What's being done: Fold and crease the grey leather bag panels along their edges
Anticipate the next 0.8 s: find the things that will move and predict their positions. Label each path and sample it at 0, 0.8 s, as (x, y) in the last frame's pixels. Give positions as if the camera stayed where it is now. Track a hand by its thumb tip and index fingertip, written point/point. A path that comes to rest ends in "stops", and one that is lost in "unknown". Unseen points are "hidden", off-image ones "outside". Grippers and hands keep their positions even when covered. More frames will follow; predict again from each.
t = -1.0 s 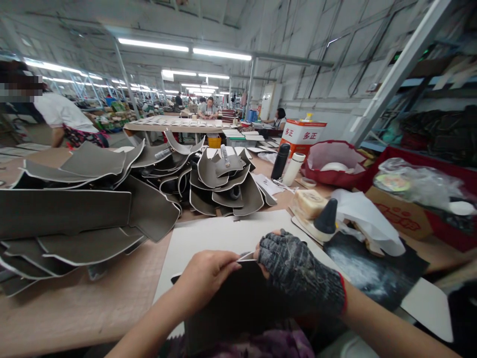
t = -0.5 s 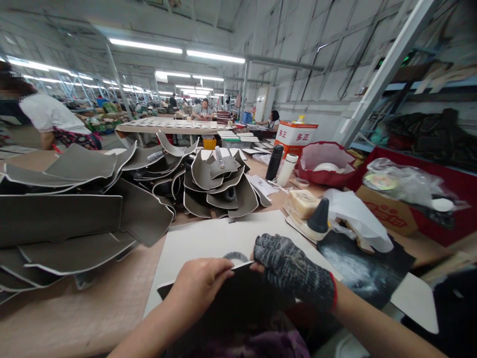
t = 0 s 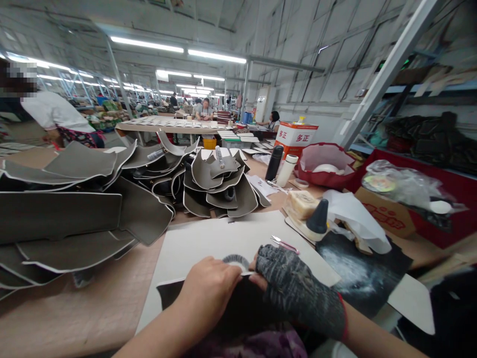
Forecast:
grey leather bag panel: (227, 313) (228, 262)
left hand: (239, 278)/(237, 285) (214, 256)/(215, 247)
right hand: (253, 271)/(259, 274) (253, 259)/(243, 258)

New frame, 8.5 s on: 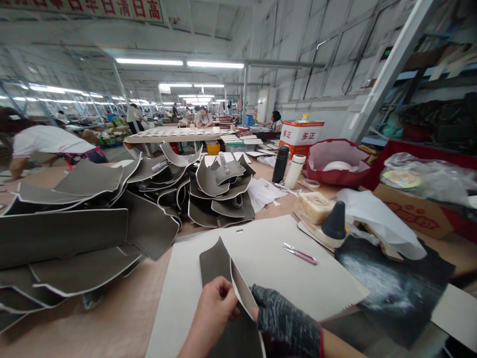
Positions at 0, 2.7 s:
grey leather bag panel: (233, 303) (245, 307)
left hand: (237, 290)/(234, 298) (226, 289)/(234, 285)

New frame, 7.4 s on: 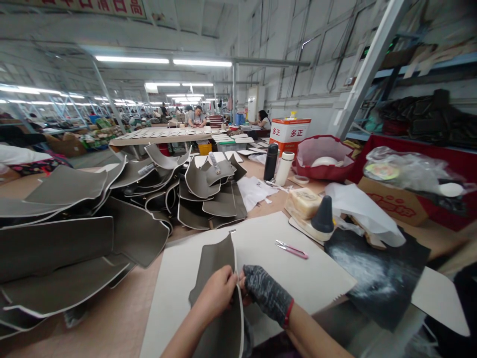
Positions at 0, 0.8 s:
left hand: (237, 274)/(234, 285) (226, 275)/(222, 293)
right hand: (234, 282)/(240, 285) (238, 294)/(234, 301)

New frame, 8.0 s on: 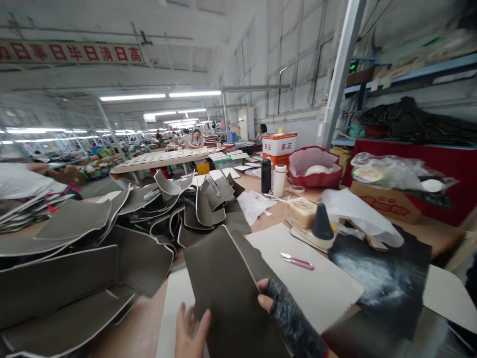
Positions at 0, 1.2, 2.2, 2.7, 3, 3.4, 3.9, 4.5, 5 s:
grey leather bag panel: (227, 296) (226, 310) (219, 318) (220, 316) (220, 318) (224, 317) (234, 318) (239, 304) (225, 305)
left hand: (205, 307)/(190, 297) (208, 307)/(201, 297) (234, 309)/(232, 326) (225, 312)/(224, 325) (229, 311)/(227, 324) (226, 308)/(223, 324) (235, 320)/(231, 335) (225, 300)/(223, 317) (225, 288)/(227, 301)
right hand: (259, 296)/(254, 291) (245, 290)/(247, 294) (237, 307)/(236, 312) (241, 293)/(242, 297) (235, 300)/(232, 301) (241, 288)/(237, 287) (235, 265)/(233, 269) (266, 310)/(256, 297) (245, 306)/(243, 294)

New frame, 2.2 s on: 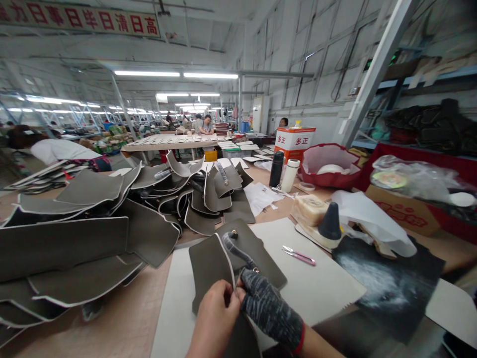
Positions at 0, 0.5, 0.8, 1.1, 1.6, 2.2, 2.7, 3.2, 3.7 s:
grey leather bag panel: (222, 293) (223, 292) (223, 293) (228, 294) (237, 296) (243, 284) (230, 283) (246, 274) (251, 304)
left hand: (237, 288)/(234, 303) (228, 290)/(226, 300) (233, 289)/(231, 300) (231, 286)/(227, 299) (239, 298)/(234, 310) (231, 279)/(228, 293) (231, 268)/(232, 280) (221, 264)/(225, 248) (223, 276)/(226, 285)
right hand: (240, 286)/(238, 291) (245, 275)/(245, 278) (239, 280)/(235, 280) (246, 270)/(241, 268) (241, 249)/(238, 252) (268, 293)/(259, 281) (248, 287)/(246, 276) (270, 268)/(258, 262) (269, 260)/(268, 264)

